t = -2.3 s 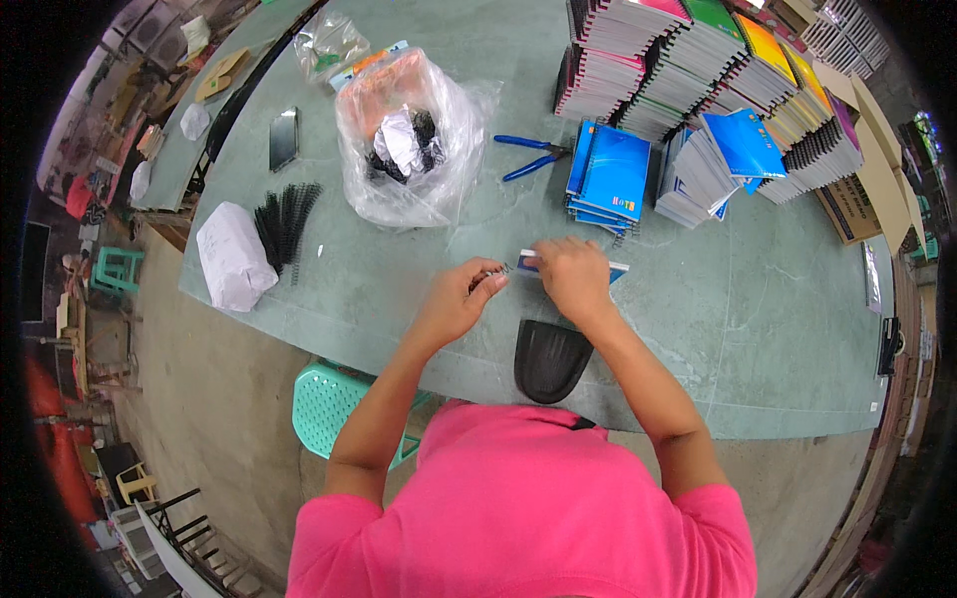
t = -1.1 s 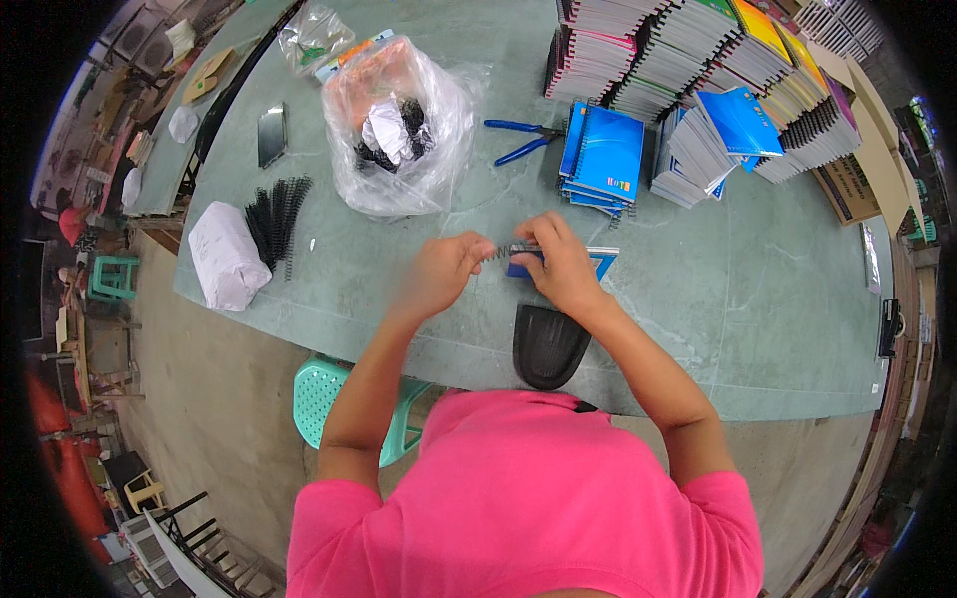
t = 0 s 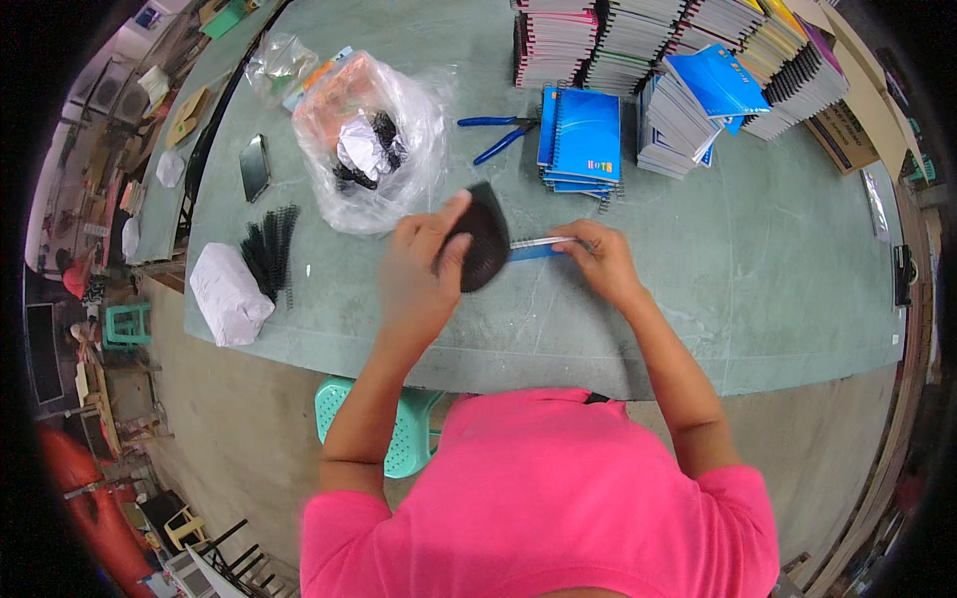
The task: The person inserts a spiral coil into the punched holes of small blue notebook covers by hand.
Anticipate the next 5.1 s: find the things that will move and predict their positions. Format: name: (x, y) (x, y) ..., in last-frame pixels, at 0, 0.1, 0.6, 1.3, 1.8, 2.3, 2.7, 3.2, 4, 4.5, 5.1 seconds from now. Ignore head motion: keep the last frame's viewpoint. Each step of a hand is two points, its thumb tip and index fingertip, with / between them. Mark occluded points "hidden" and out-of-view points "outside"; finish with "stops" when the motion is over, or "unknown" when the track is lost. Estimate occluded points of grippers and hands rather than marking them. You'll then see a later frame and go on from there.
black rubber sole-shaped pad: (478, 239) (508, 305) (534, 290) (525, 345) stops
small blue notebook: (534, 248) (522, 248) (519, 246) (530, 252) (532, 255) (531, 255) (524, 262) (547, 166) (571, 119) stops
small blue notebook: (716, 82) (716, 82) (716, 82) (716, 82) (716, 82) (716, 82) (716, 82) (716, 82) (725, 83) (573, 257) (548, 254)
black spiral coil: (481, 242) (484, 236) (499, 234) (516, 243) (522, 245) (521, 246) (522, 253) (546, 134) (604, 118) stops
black spiral coil: hidden hidden hidden hidden hidden hidden hidden hidden hidden (272, 272) (463, 317)
left hand: (464, 242)/(466, 197) (492, 279)/(505, 248) (519, 267)/(533, 239) (574, 268)/(583, 248) (571, 266)/(582, 246) (576, 272)/(585, 257) (572, 269)/(576, 252) (515, 147)/(502, 106) (421, 202)/(420, 181) (288, 290)/(283, 293) (486, 282)/(490, 248)
right hand: (559, 248)/(553, 237) (555, 246)/(550, 235) (556, 260)/(543, 246) (565, 267)/(554, 254) (566, 266)/(560, 259) (569, 272)/(563, 263) (566, 272)/(561, 264) (605, 180)/(599, 160) (744, 121)/(743, 98) (554, 255)/(548, 242) (507, 256)/(511, 250)

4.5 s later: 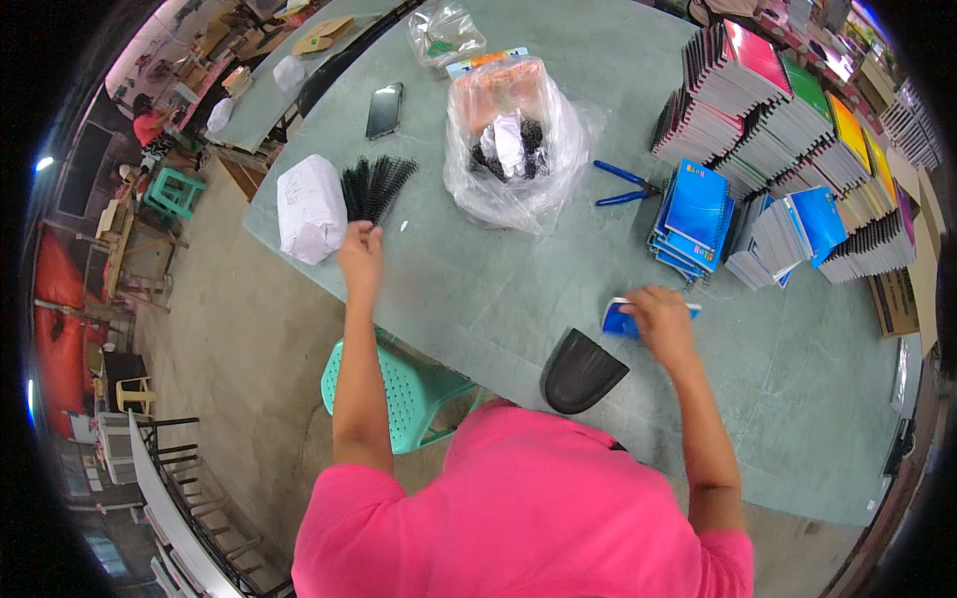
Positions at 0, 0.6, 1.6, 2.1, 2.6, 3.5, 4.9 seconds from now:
black rubber sole-shaped pad: (582, 371) (582, 371) (582, 371) (582, 371) (582, 371) (598, 262) (640, 323)
small blue notebook: (648, 318) (628, 308) (635, 312) (636, 311) (644, 303) (640, 298) (624, 304)
black spiral coil: (368, 209) (534, 329) (546, 325) (543, 291) (556, 277) (577, 261) (610, 286)
left hand: (375, 232)/(369, 234) (567, 309)/(582, 280) (583, 285)/(578, 286) (586, 292)/(583, 275) (582, 287)/(578, 277) (586, 287)/(605, 253) (625, 316)/(646, 293)
right hand: (635, 310)/(634, 297) (595, 294)/(600, 290) (603, 309)/(599, 296) (601, 300)/(598, 272) (606, 294)/(613, 280) (646, 308)/(647, 295) (636, 323)/(634, 308)

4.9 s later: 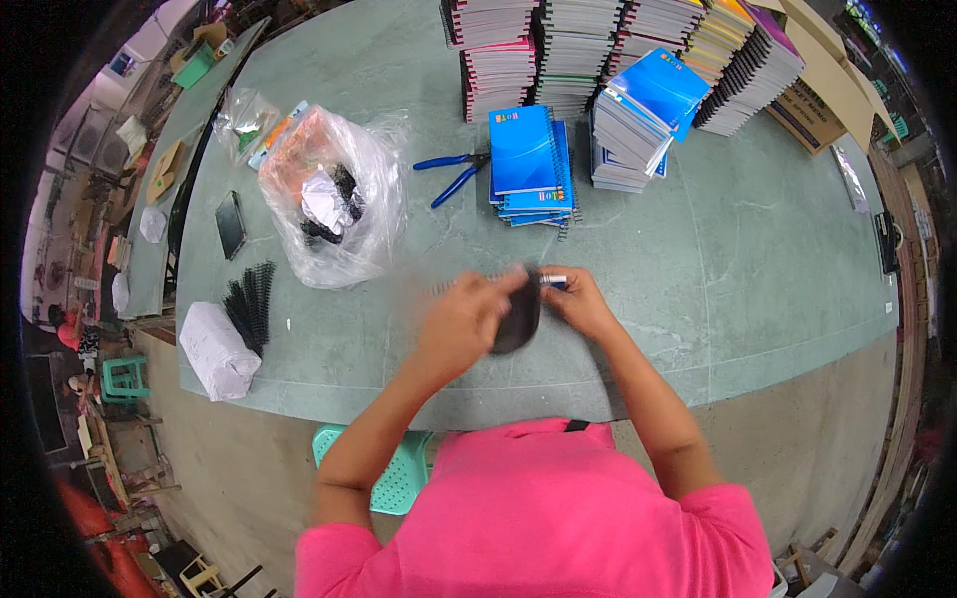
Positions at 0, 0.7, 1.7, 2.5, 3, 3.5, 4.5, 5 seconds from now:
black rubber sole-shaped pad: (513, 311) (516, 381) stops
small blue notebook: (511, 286) (508, 285) (506, 296) (540, 138) stops
small blue notebook: (661, 88) (661, 88) (661, 88) (661, 88) (661, 88) (647, 85) (717, 83) (531, 280)
black spiral coil: (478, 283) (496, 273) (495, 285) (507, 143) stops
left hand: (501, 308)/(510, 274) (512, 337)/(510, 306) (553, 305)/(556, 287) (436, 250)/(431, 237) (405, 294)/(402, 287) (441, 303)/(437, 294) (316, 299)/(314, 300) (281, 318)/(268, 317)
right hand: (533, 296)/(524, 284) (532, 285)/(523, 270) (551, 299)/(549, 293) (524, 196)/(521, 174) (678, 129)/(667, 94) (664, 116)/(664, 99) (744, 72)/(736, 57) (523, 283)/(523, 276)

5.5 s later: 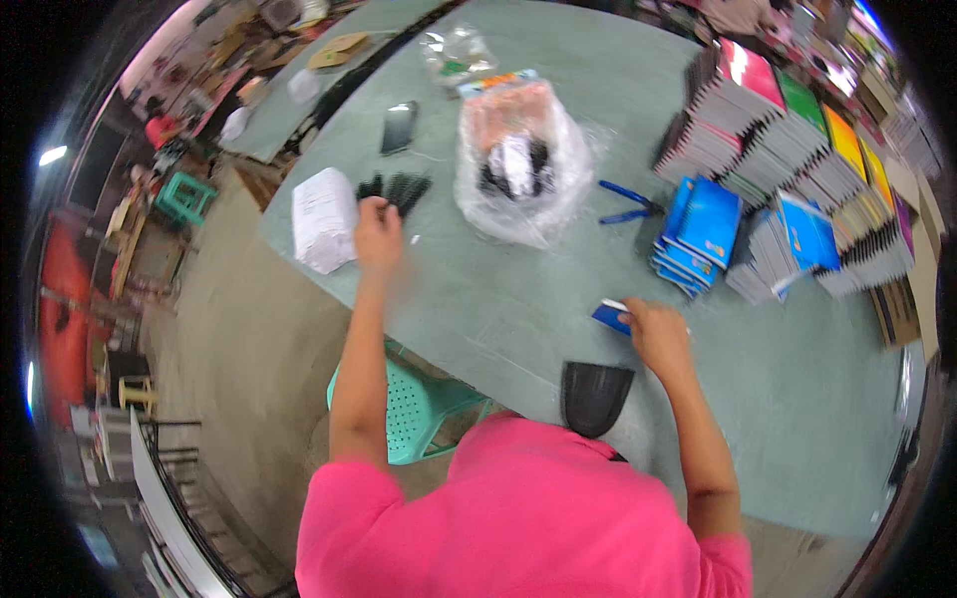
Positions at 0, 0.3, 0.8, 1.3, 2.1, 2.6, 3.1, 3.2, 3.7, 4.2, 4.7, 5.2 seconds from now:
black rubber sole-shaped pad: (595, 396) (595, 396) (595, 396) (595, 396) (595, 396) (595, 396) (604, 294) (597, 334) (619, 323) (627, 339) (644, 351) (602, 397)
black spiral coil: (386, 203) (479, 246) (555, 302) (565, 297) (562, 294) (565, 285) (585, 281) (584, 276) (600, 281) (627, 288) (622, 302) (620, 316)
left hand: (391, 211)/(380, 205) (486, 244)/(490, 224) (583, 300)/(582, 291) (599, 296)/(596, 297) (592, 305)/(594, 288) (591, 306)/(590, 289) (594, 318)/(607, 285) (583, 328)/(604, 303) (598, 317)/(620, 295) (614, 320)/(641, 298) (626, 334)/(654, 316) (609, 380)/(613, 362)
right hand: (626, 319)/(628, 311) (617, 306)/(618, 294) (611, 305)/(622, 299) (607, 306)/(618, 304) (610, 307)/(614, 297) (612, 305)/(620, 289) (659, 326)/(659, 314) (658, 325)/(658, 314) (658, 326)/(660, 316) (647, 339)/(651, 327) (641, 341)/(639, 325) (637, 342)/(639, 320)

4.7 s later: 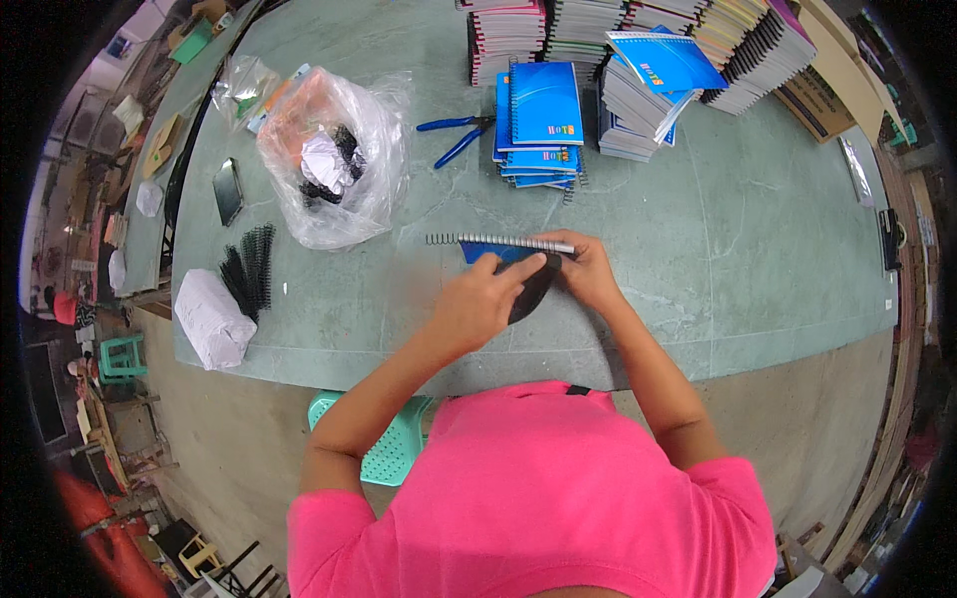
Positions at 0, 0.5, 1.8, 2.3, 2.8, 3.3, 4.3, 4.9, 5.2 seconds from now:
black rubber sole-shaped pad: (528, 289) (521, 347) (513, 341) stops
small blue notebook: (514, 254) (515, 262) (525, 244) (547, 238) (540, 102) stops
small blue notebook: (667, 63) (667, 63) (667, 63) (667, 63) (667, 63) (673, 62) (507, 252) (518, 261) (519, 234)
black spiral coil: (493, 239) (501, 254) (513, 239) (535, 219) (573, 100) stops
left hand: (511, 273)/(529, 240) (525, 322)/(522, 300) (570, 262)/(579, 246) (535, 220)/(531, 183) (535, 158)/(542, 114) (544, 211)/(545, 182) (505, 263)/(498, 252) (281, 290)/(268, 288) (259, 282)/(254, 285)
right hand: (543, 262)/(533, 247) (535, 269)/(526, 244) (557, 254)/(553, 250) (565, 236)/(560, 237) (614, 180)/(611, 164) (644, 88)/(645, 66) (519, 241)/(530, 219) (490, 275)/(492, 268) (489, 250)/(490, 244)

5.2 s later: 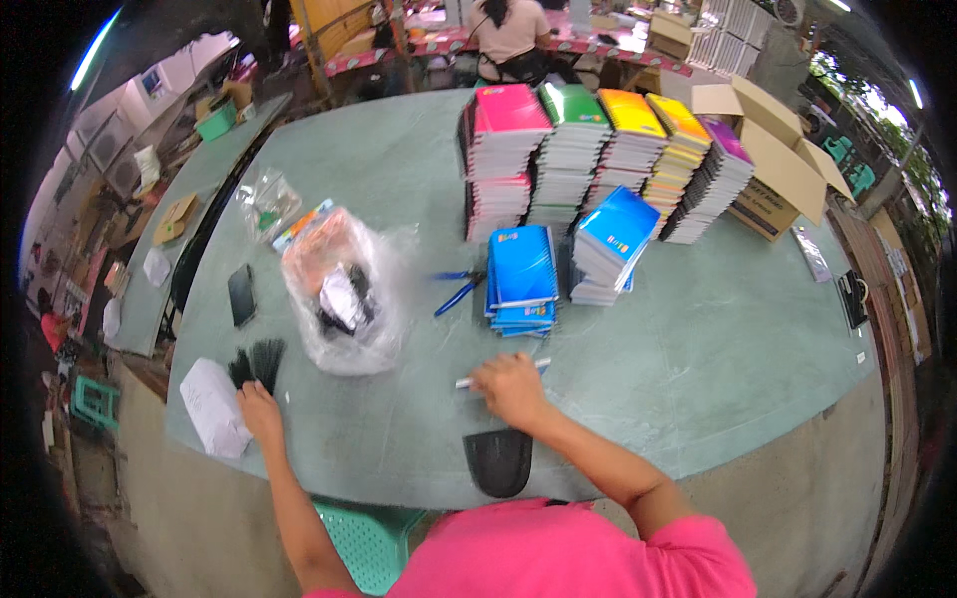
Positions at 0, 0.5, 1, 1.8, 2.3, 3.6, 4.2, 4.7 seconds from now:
black rubber sole-shaped pad: (498, 462) (498, 462) (498, 462) (498, 462) (498, 462) (498, 462) (447, 375) (452, 366)
black spiral coil: (269, 371) (305, 377) (298, 375) (444, 406) (438, 399) (422, 380) (430, 372) (441, 372)
left hand: (266, 387)/(260, 388) (314, 395)/(297, 389) (305, 402)/(293, 400) (460, 404)/(456, 363) (461, 385)/(458, 387) (465, 401)/(457, 387) (455, 405)/(453, 371) (460, 385)/(472, 354)
right hand: (479, 387)/(479, 382) (485, 381)/(485, 376) (490, 371)/(488, 360) (482, 372)/(481, 362) (471, 384)/(479, 375) (468, 380)/(467, 366) (517, 385)/(516, 372) (518, 386)/(516, 374)

